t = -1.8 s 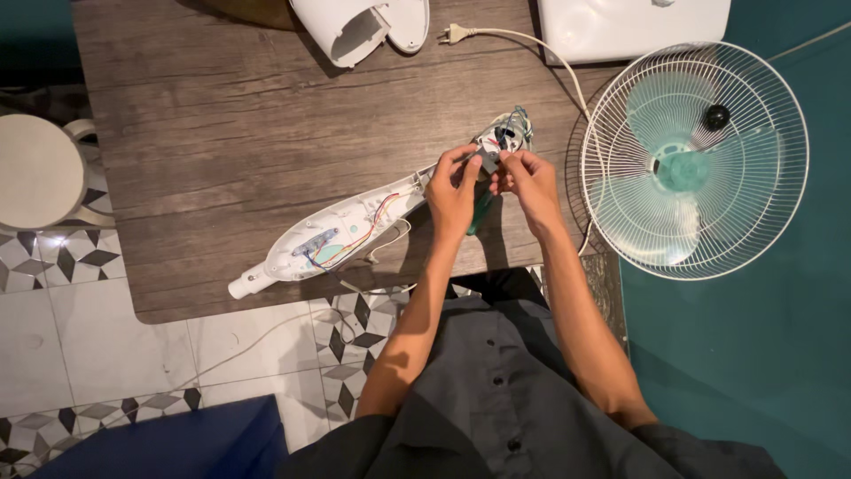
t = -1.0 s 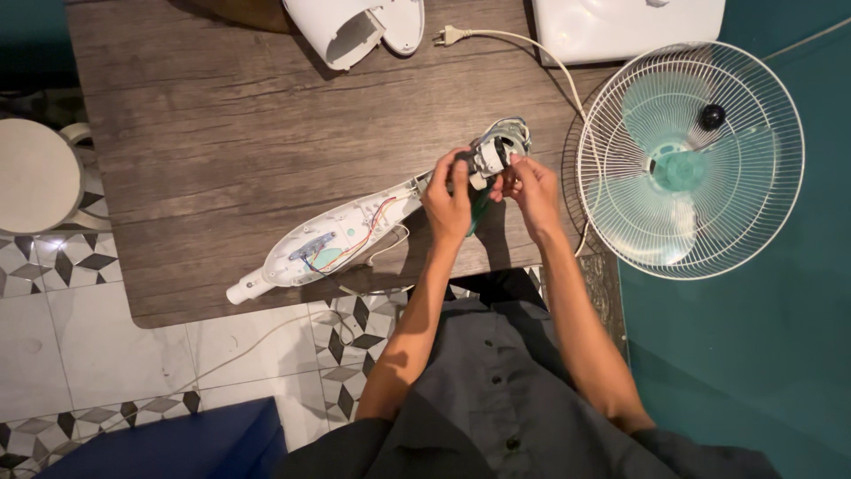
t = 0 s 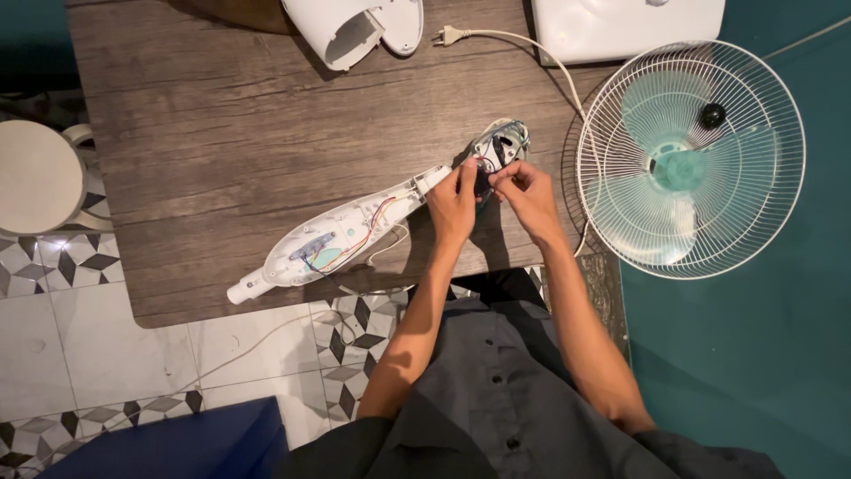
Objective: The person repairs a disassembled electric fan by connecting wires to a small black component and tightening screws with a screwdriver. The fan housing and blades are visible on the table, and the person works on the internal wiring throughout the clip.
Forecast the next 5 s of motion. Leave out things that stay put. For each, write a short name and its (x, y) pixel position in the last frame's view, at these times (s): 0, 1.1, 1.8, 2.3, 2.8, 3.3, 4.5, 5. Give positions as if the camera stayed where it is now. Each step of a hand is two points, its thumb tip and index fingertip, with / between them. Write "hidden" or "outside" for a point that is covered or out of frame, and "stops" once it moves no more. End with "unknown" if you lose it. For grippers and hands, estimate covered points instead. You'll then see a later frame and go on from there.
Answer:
small black capacitor with wires: (481, 180) (479, 181) (472, 183) (478, 189) (472, 185) (473, 190) (463, 164) (468, 161)
left hand: (472, 161)/(479, 165) (458, 169)/(470, 170) (452, 168)/(464, 171) (462, 169)/(472, 166) (460, 168)/(459, 145) (461, 173)/(466, 154) (457, 167)/(442, 139) (459, 162)/(450, 140)
right hand: (493, 179)/(496, 182) (504, 185)/(503, 181) (513, 175)/(505, 191) (506, 169)/(494, 179) (509, 182)/(500, 194) (506, 175)/(496, 182) (501, 163)/(490, 166) (505, 159)/(491, 163)

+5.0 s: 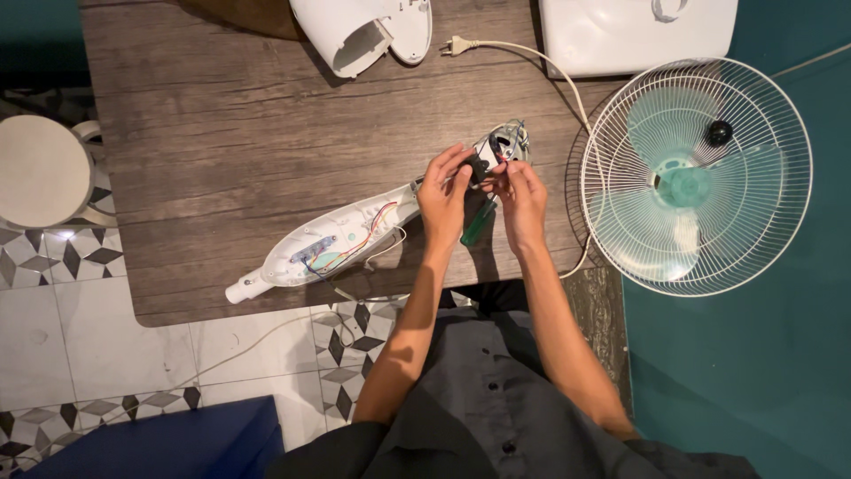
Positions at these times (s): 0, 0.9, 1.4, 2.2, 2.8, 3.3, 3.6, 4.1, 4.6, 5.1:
small black capacitor with wires: (476, 168) (475, 164) (474, 160) (495, 159) (493, 178) (503, 161) (488, 182) (499, 169) (490, 196) (512, 182)
left hand: (467, 168)/(459, 146) (463, 161)/(460, 149) (464, 156)/(461, 144) (478, 178)/(461, 147) (475, 190)/(479, 164) (478, 171)/(474, 165) (476, 158)/(469, 165) (480, 159)/(470, 163) stops
right hand: (513, 167)/(499, 170) (495, 176)/(495, 167) (479, 181)/(485, 165) (511, 158)/(495, 169) (505, 175)/(503, 178) (517, 155)/(509, 154) (495, 180)/(498, 189) (523, 151)/(516, 157) (513, 190)/(507, 205) (554, 168)/(536, 171)

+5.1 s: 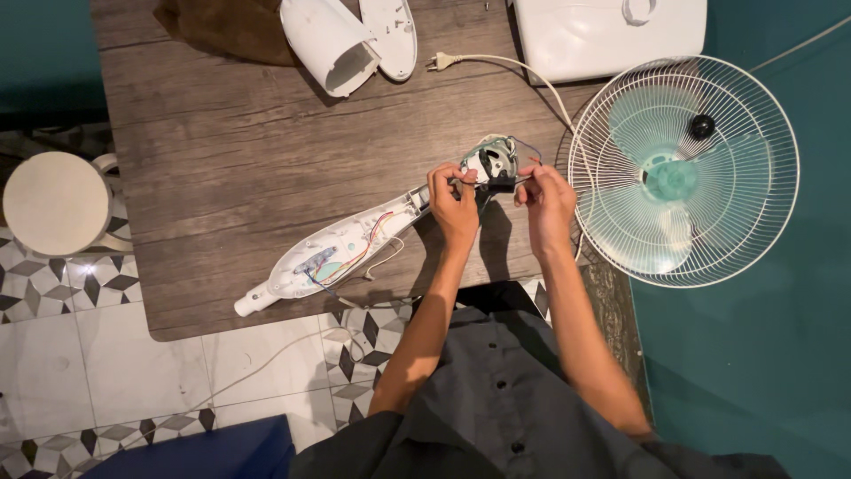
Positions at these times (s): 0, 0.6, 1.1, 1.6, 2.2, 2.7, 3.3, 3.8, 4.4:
small black capacitor with wires: (501, 185) (506, 181) (483, 193) (486, 193) (491, 191) (494, 183) (480, 188) (472, 190) (470, 181)
left hand: (475, 169)/(461, 176) (478, 169)/(464, 174) (469, 166)/(458, 174) (467, 167)/(457, 174) (475, 177)/(466, 178) (477, 195)/(468, 183) (463, 187)/(453, 169) (451, 187)/(445, 169) (456, 177)/(458, 171)
right hand: (540, 169)/(524, 174) (555, 166)/(546, 160) (509, 213)/(501, 201) (493, 203)/(487, 203) (507, 185)/(505, 189) (510, 181)/(508, 185) (471, 193)/(492, 184) (464, 196)/(483, 183) (466, 203)/(476, 172)

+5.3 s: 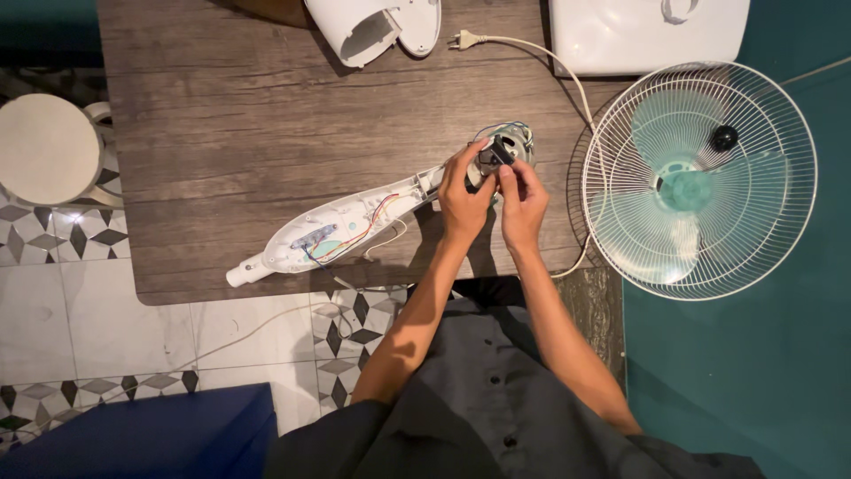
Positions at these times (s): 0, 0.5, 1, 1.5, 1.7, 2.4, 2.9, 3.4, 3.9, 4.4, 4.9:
small black capacitor with wires: (501, 153) (512, 160) (477, 134) (485, 138) (480, 138) (482, 138) (482, 131) (479, 128) (475, 133) stops
white fan neck housing with motor: (383, 213) (388, 214) (376, 203) (369, 215) stops
left hand: (497, 170)/(481, 140) (512, 177)/(498, 147) (482, 151)/(465, 120) (490, 155)/(464, 123) (489, 161)/(460, 125) (455, 139)/(452, 131) (450, 118)/(442, 105) (468, 147)/(453, 131) (465, 142)/(461, 144) (462, 145)/(463, 144) (462, 147)/(443, 129)
right hand: (505, 170)/(502, 162) (526, 171)/(514, 179) (490, 148)/(481, 115) (498, 159)/(479, 123) (495, 160)/(478, 122) (489, 166)/(476, 129) (482, 161)/(473, 119) (489, 150)/(473, 118) (486, 156)/(471, 124) (485, 158)/(470, 124) (478, 156)/(468, 124)

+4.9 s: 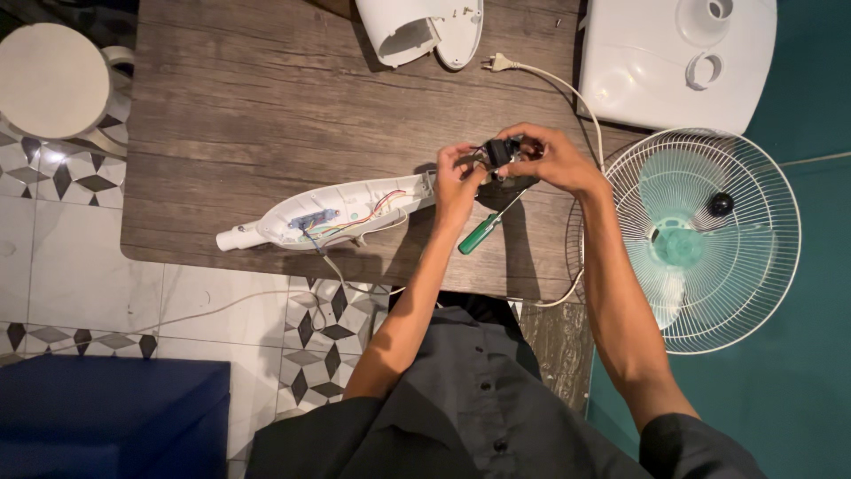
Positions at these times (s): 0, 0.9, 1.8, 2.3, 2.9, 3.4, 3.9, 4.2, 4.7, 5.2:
small black capacitor with wires: (497, 153) hidden (483, 168) (486, 169) (482, 167) (482, 164) (483, 160) (483, 161) (488, 163) (483, 156)
left hand: (486, 164)/(470, 143) (487, 173)/(476, 132) (491, 184)/(480, 148) (492, 183)/(489, 152) (496, 179)/(475, 135) (498, 176)/(476, 147) (496, 172)/(481, 139) (497, 173)/(482, 140) (504, 174)/(486, 145) (499, 149)/(483, 168)
right hand: (503, 175)/(498, 144) (508, 150)/(494, 140) (508, 160)/(499, 148) (508, 160)/(501, 147) (498, 161)/(504, 148) (499, 160)/(497, 148) (514, 146)/(499, 143) (515, 147)/(501, 145) (520, 151)/(504, 145) (517, 158)/(498, 143)

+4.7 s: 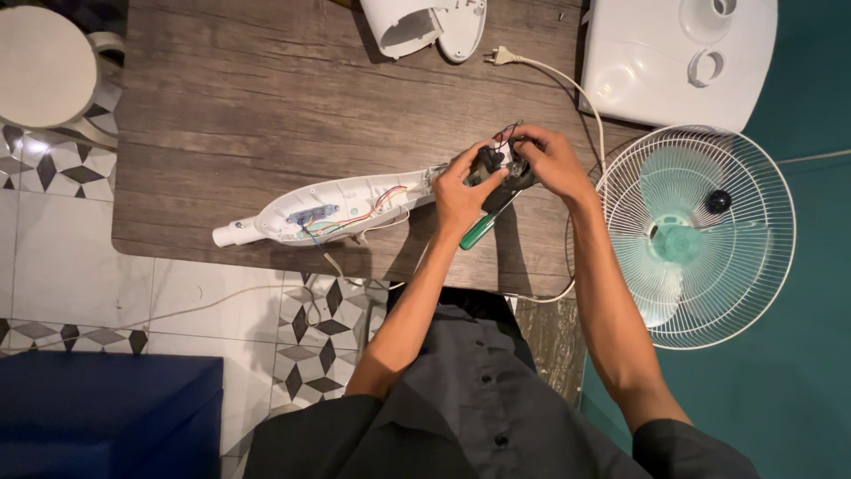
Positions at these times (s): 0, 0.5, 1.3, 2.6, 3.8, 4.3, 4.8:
small black capacitor with wires: (488, 158) (483, 151) (512, 138) (505, 154) (507, 157) (508, 154) (505, 161)
left hand: (504, 170)/(487, 140) (500, 144)/(482, 163) (498, 157)/(480, 143) (502, 172)/(491, 161) (498, 165)/(492, 153) (499, 170)/(491, 156) (498, 176)/(489, 164)
right hand: (520, 146)/(504, 139) (517, 153)/(498, 137) (526, 131)/(527, 161) (511, 152)/(520, 160) (511, 155)/(523, 169) (509, 164)/(521, 171) (548, 159)/(543, 159)

